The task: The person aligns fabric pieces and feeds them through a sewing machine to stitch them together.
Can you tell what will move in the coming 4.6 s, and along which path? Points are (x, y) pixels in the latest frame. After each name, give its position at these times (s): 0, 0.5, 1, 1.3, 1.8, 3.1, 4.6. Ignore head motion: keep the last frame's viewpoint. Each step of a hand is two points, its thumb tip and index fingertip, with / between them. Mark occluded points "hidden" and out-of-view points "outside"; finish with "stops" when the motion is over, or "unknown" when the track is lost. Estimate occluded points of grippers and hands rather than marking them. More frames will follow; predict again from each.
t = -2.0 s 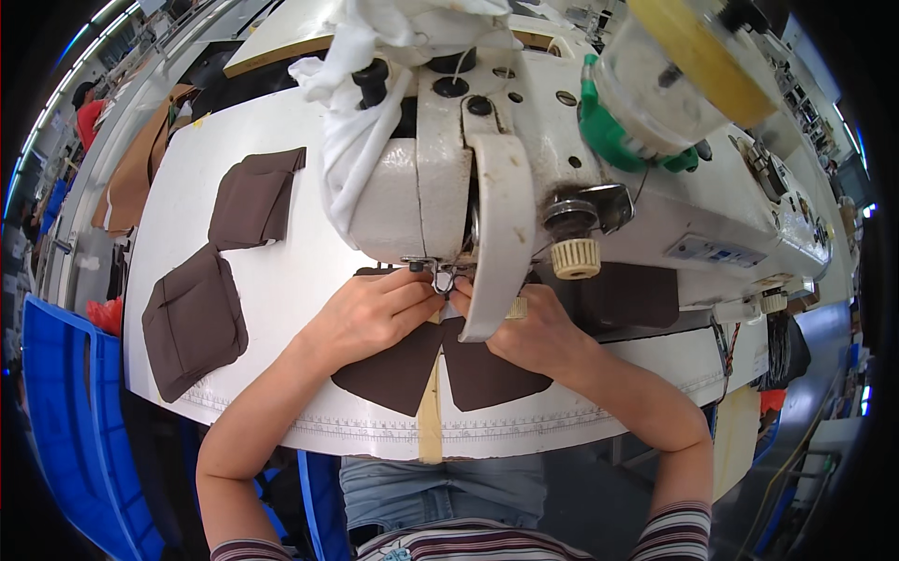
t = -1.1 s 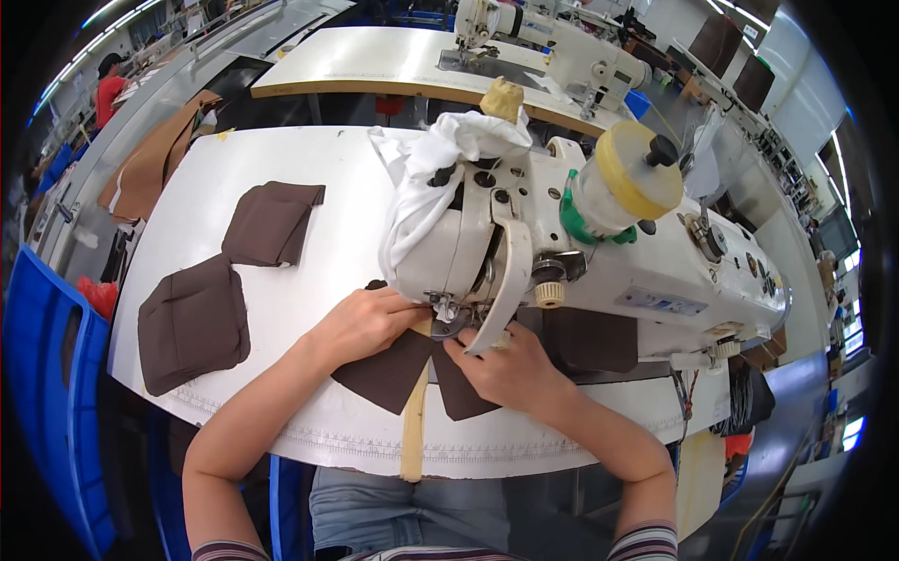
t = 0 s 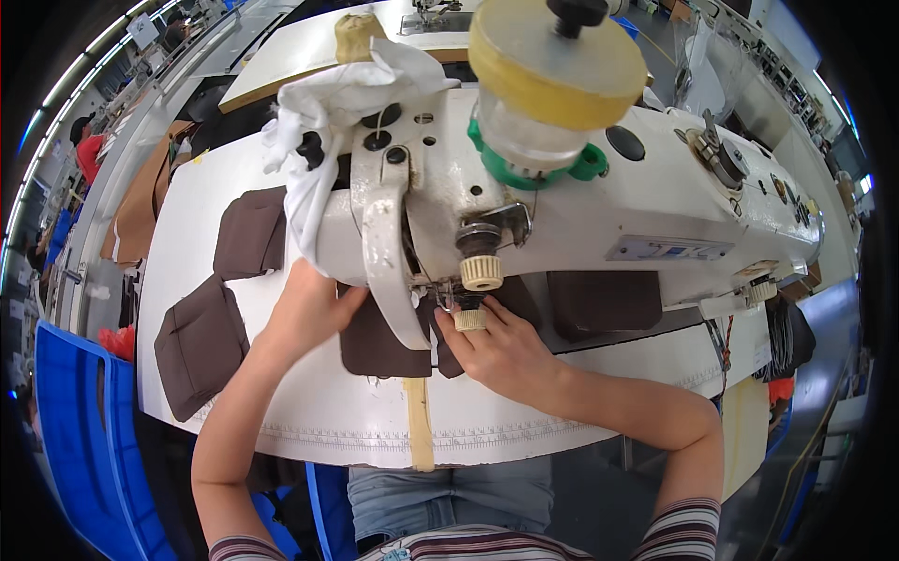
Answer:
brown fabric panel with tab: (377, 344) (378, 327) (379, 328) (382, 323) (387, 327) (388, 314) (364, 246)
rounded brown fabric panel: (471, 341) (460, 333) (458, 332) (457, 329) (458, 328) (468, 311) (477, 310)
left hand: (372, 296)/(369, 268) (368, 356)/(385, 324) (385, 349)/(405, 307) (387, 342)/(403, 303) (397, 339)/(411, 310) (405, 371)/(418, 353) (389, 318)/(407, 304)
right hand: (465, 342)/(458, 322) (459, 334)/(442, 303) (460, 334)/(442, 303) (459, 327)/(440, 299) (457, 322)/(444, 302) (458, 370)/(450, 359) (452, 326)/(437, 309)

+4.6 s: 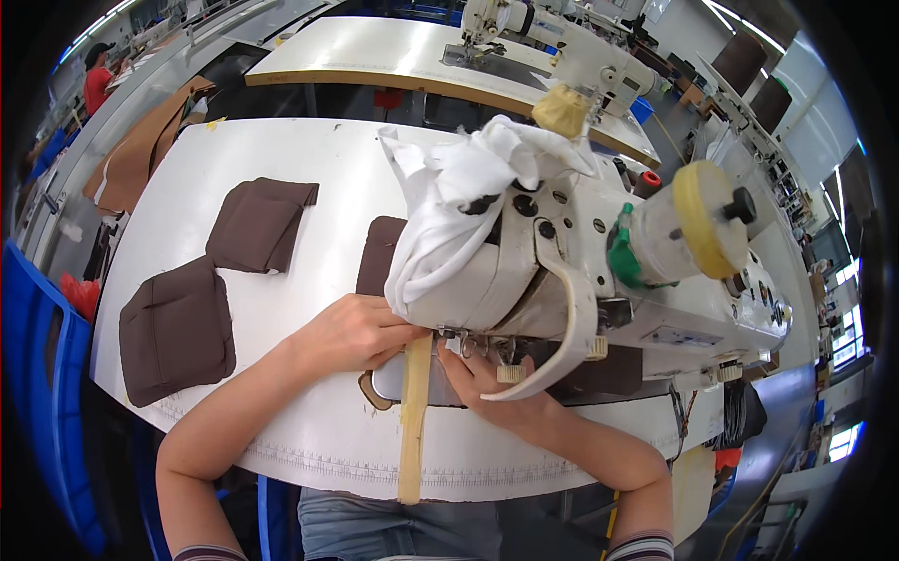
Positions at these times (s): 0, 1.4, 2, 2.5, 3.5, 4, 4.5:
brown fabric panel with tab: (382, 266) (140, 340) (151, 337) stops
rounded brown fabric panel: (485, 353) (199, 316) (204, 324) stops
brown fabric panel with tab: (257, 227) (257, 227) (280, 219) (296, 248) (384, 402) stops
rounded brown fabric panel: hidden (495, 437) (487, 446) (487, 446) (475, 428) stops
small brown fabric strip: hidden hidden (501, 381) (472, 380) (441, 347) stops
left hand: (399, 344)/(423, 335) (114, 303)/(108, 299) (274, 252)/(278, 225) (280, 221)/(286, 208) (398, 352)/(417, 326) (406, 357)/(421, 341) (406, 360)/(423, 341)
right hand: (457, 363)/(448, 345) (513, 460)/(508, 449) (501, 387)/(500, 368) (501, 400)/(490, 375) (461, 362)/(448, 342) stops

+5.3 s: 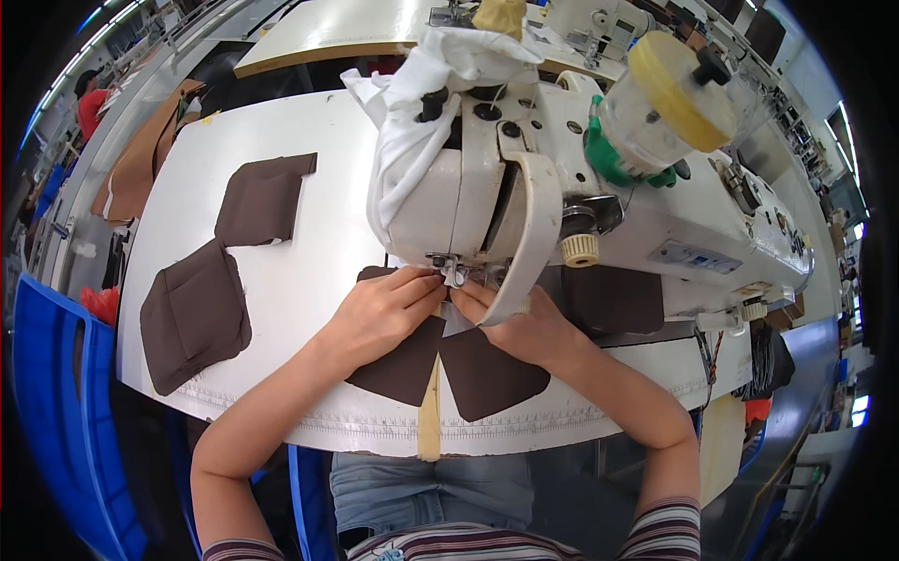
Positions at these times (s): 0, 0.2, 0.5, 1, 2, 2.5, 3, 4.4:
brown fabric panel with tab: (398, 359) (395, 358) (396, 363) (397, 367) (398, 339) (372, 338) (390, 318) (400, 313)
rounded brown fabric panel: (490, 374) (494, 367) (493, 369) (494, 369) (484, 351) (487, 339) (486, 329) (476, 320)
left hand: (421, 307)/(434, 289) (420, 302)/(432, 290) (421, 315)/(435, 303) (419, 322)/(436, 305) (413, 294)/(430, 279) (379, 284)/(382, 253) (390, 300)/(407, 255) (414, 322)/(432, 297)
right hand: (472, 308)/(462, 296) (475, 314)/(465, 295) (471, 322)/(469, 311) (472, 324)/(467, 312) (499, 369)/(469, 341) (476, 345)/(458, 316) (481, 331)/(478, 309) (476, 313)/(468, 293)

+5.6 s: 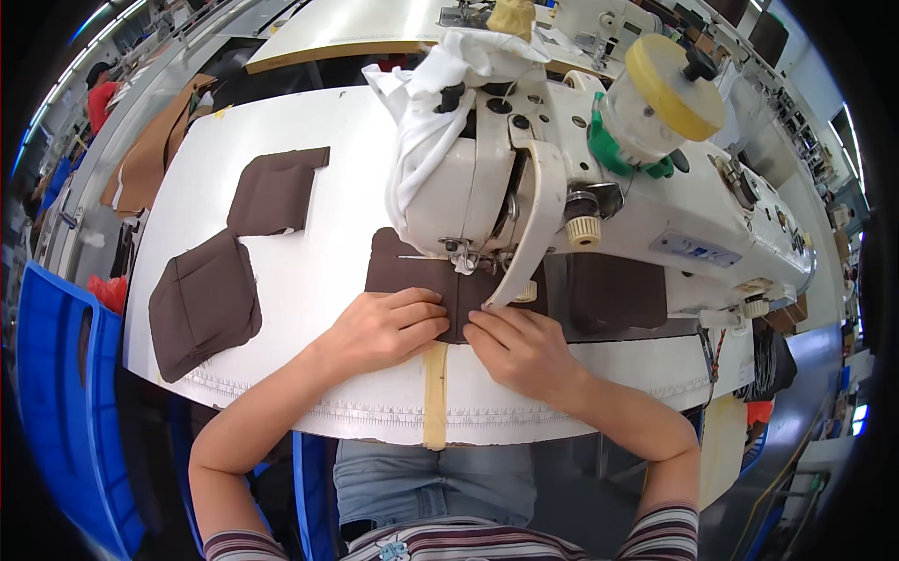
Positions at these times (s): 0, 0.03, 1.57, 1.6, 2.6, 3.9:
brown fabric panel with tab: (410, 282) (410, 282) (402, 263) (402, 260) (383, 227) (300, 218)
rounded brown fabric panel: (492, 289) (491, 289) (486, 294) (487, 291) hidden (367, 208)
left hand: (424, 335)/(441, 313) (425, 337)/(442, 318) (419, 326)/(436, 310) (419, 326)/(437, 311) (413, 283)/(437, 269) (296, 141)/(276, 159)
right hand: (482, 341)/(475, 326) (480, 343)/(474, 328) (475, 332)/(470, 327) (476, 330)/(470, 325) (510, 343)/(495, 322) (627, 300)/(628, 284)

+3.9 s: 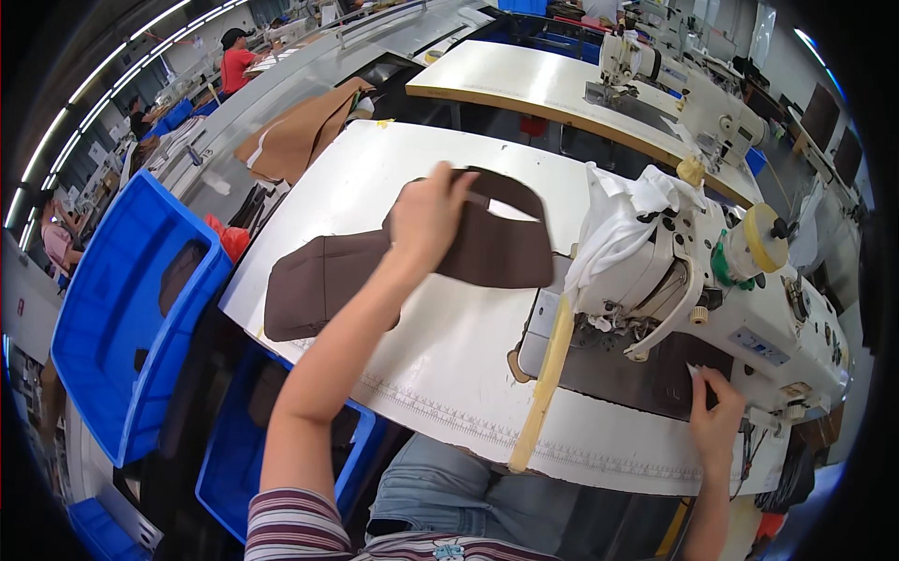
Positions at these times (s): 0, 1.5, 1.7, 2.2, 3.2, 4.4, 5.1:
brown fabric panel with tab: (457, 245) (304, 287) stops
rounded brown fabric panel: (515, 255) (362, 285) stops
brown fabric panel with tab: (398, 213) (462, 229) (484, 351) (486, 378) (483, 394) stops
rounded brown fabric panel: (691, 376) (593, 436) (586, 436) (588, 420) (576, 413) stops
small brown fabric strip: hidden (589, 381) (581, 379) (583, 352) (567, 350) stops
left hand: (467, 178)/(444, 187) (443, 247)/(456, 237) (485, 381)/(509, 376) (515, 351)/(536, 327) (535, 350)/(552, 337) (540, 345)/(556, 331) (538, 349)/(557, 341)
right hand: (697, 385)/(701, 372) (600, 402)/(589, 377) (595, 400)/(582, 374) (588, 367)/(583, 344) (580, 363)/(575, 341) (579, 357)/(577, 337) (577, 367)/(578, 362)

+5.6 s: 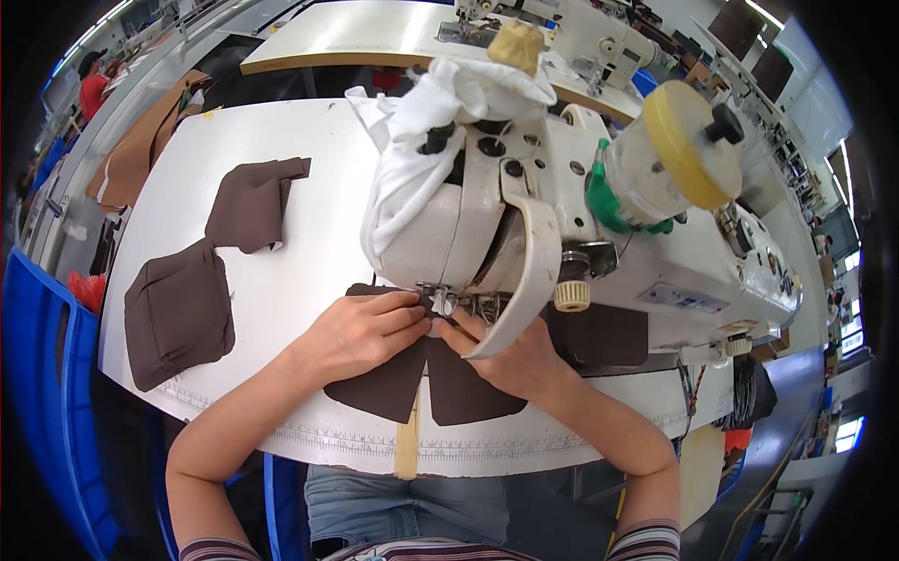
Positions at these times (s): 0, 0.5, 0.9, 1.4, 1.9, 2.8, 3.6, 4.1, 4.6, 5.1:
brown fabric panel with tab: (382, 376) (378, 359) (364, 355) (360, 342) (376, 323) (383, 326) (389, 312) (389, 313) (390, 308) (384, 268)
rounded brown fabric panel: (472, 387) (462, 375) (452, 362) (455, 363) (457, 345) (462, 343) (474, 327) stops
left hand: (400, 335)/(420, 317) (396, 314)/(414, 302) (378, 304)/(390, 286) (374, 267)/(378, 238) (371, 351)/(400, 322) (404, 336)/(421, 309) (406, 368)/(420, 355) (406, 366)/(423, 357) (393, 370)/(410, 357) (398, 339)/(418, 329)
right hand: (464, 336)/(445, 320) (471, 364)/(449, 335) (472, 382)/(447, 351) (452, 368)/(443, 339) (457, 347)/(447, 312) (460, 342)/(451, 319) (453, 381)/(448, 365) (451, 380)/(447, 370) (449, 374)/(444, 366) (458, 337)/(448, 328)

